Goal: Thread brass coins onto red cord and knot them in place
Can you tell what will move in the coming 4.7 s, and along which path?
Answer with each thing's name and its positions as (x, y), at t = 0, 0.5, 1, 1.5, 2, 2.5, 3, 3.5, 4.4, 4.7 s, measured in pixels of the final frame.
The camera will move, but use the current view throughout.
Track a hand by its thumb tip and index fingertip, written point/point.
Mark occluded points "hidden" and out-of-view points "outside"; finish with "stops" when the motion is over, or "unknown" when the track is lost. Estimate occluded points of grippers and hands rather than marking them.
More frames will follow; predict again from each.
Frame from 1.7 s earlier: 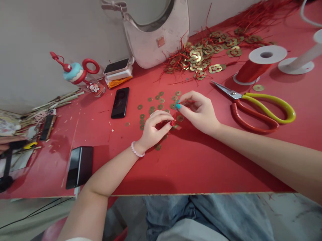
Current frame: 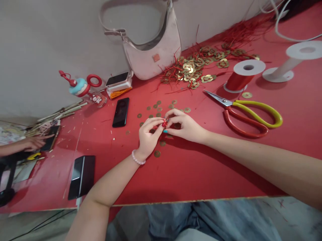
left hand: (164, 125)/(166, 122) (164, 125)/(166, 123) (166, 126)/(168, 124) (168, 130)/(171, 128) (163, 124)/(165, 122) (160, 123)/(163, 120) (165, 125)/(167, 123) (166, 125)/(169, 123) (169, 129)/(172, 127) (166, 126)/(167, 125)
right hand: (166, 131)/(167, 131) (167, 125)/(169, 124) (170, 118)/(169, 119) (170, 117)/(170, 119) (170, 125)/(166, 115) (175, 125)/(171, 123) (168, 121)/(167, 121) (169, 120)/(171, 122) (171, 116)/(173, 117) (170, 118)/(173, 120)

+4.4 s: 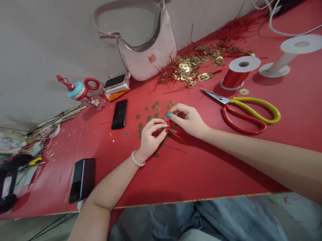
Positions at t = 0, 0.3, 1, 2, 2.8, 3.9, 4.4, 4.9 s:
red cord with threaded brass coins: (169, 127) (165, 124) (163, 125) (160, 122) (165, 124) stops
left hand: (167, 129)/(170, 127) (164, 126)/(165, 125) (162, 126)/(163, 124) (156, 121)/(156, 118) (166, 127)/(167, 125) (163, 125)/(164, 121) stops
right hand: (169, 116)/(171, 117) (168, 118)/(171, 120) (169, 128)/(168, 133) (171, 120)/(167, 120) (170, 120)/(165, 122) (168, 121)/(166, 122) stops

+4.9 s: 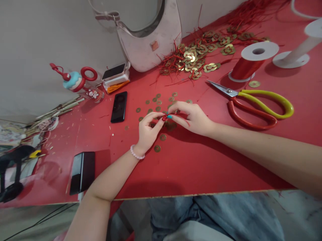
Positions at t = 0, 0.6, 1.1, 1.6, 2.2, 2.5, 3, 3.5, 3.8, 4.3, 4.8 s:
left hand: (165, 118)/(166, 115) (168, 123)/(170, 120) (162, 118)/(164, 114) (163, 118)/(165, 114) (164, 119)/(167, 116) (165, 120)/(167, 116) (169, 123)/(172, 120) (167, 123)/(171, 121) (168, 123)/(171, 121) (164, 120)/(167, 117) (159, 117)/(162, 114)
right hand: (170, 116)/(169, 116) (174, 110)/(173, 110) (169, 123)/(166, 126) (168, 122)/(168, 123) (169, 118)/(165, 114) (169, 117)/(169, 118) (170, 112)/(172, 112) (168, 114)/(171, 114) (167, 115)/(169, 116) (168, 115)/(169, 112) (171, 111)/(172, 111)

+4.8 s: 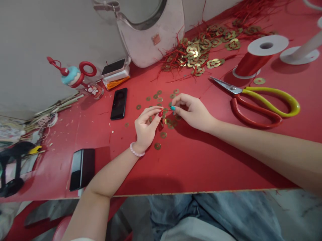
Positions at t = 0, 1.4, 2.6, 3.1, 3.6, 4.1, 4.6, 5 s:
red cord with threaded brass coins: (164, 112) (170, 115) (166, 114) (167, 116) (163, 116) (163, 115) (171, 117) (169, 116)
left hand: (160, 114)/(164, 111) (167, 119)/(170, 118) (162, 116)/(166, 114) (165, 117)/(168, 115) (161, 118)/(163, 118) (160, 116)/(163, 113) (167, 120)/(171, 119) (165, 118)/(169, 115)
right hand: (172, 108)/(174, 108) (173, 104)/(173, 108) (168, 114)/(169, 116) (170, 112)/(170, 113) (169, 118)/(167, 119) (174, 120)/(167, 123) (175, 111)/(172, 110) (174, 114)/(172, 116)

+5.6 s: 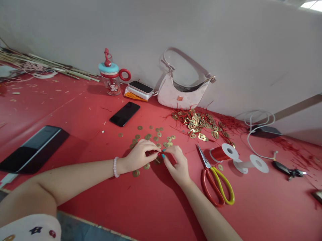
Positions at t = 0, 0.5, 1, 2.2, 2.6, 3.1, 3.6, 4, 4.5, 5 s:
right hand: (165, 155)/(163, 154) (170, 152)/(167, 151) (160, 160)/(157, 161) (162, 157)/(160, 156) (162, 158)/(160, 157) (163, 157)/(161, 158) (164, 156)/(162, 152) (165, 156)/(164, 156) (166, 152)/(166, 153) (166, 152)/(168, 145)

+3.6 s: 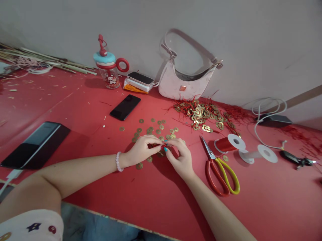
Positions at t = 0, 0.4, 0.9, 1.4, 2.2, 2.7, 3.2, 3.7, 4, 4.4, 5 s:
left hand: (162, 147)/(165, 146) (162, 147)/(165, 146) (162, 149)/(166, 149) (162, 148)/(167, 148) (162, 142)/(163, 142) (162, 144)/(164, 144) (162, 145)/(165, 145) (163, 148)/(166, 149) (165, 150)/(167, 152) (162, 149)/(164, 148) (161, 148)/(163, 147)
right hand: (167, 148)/(165, 145) (168, 148)/(167, 148) (169, 145)/(169, 145) (169, 144)/(171, 138) (170, 148)/(169, 146) (168, 146)/(167, 145) (169, 145)/(167, 145) (173, 143)/(172, 144) (174, 143)/(172, 144) (173, 145)/(173, 144) (168, 150)/(166, 151)

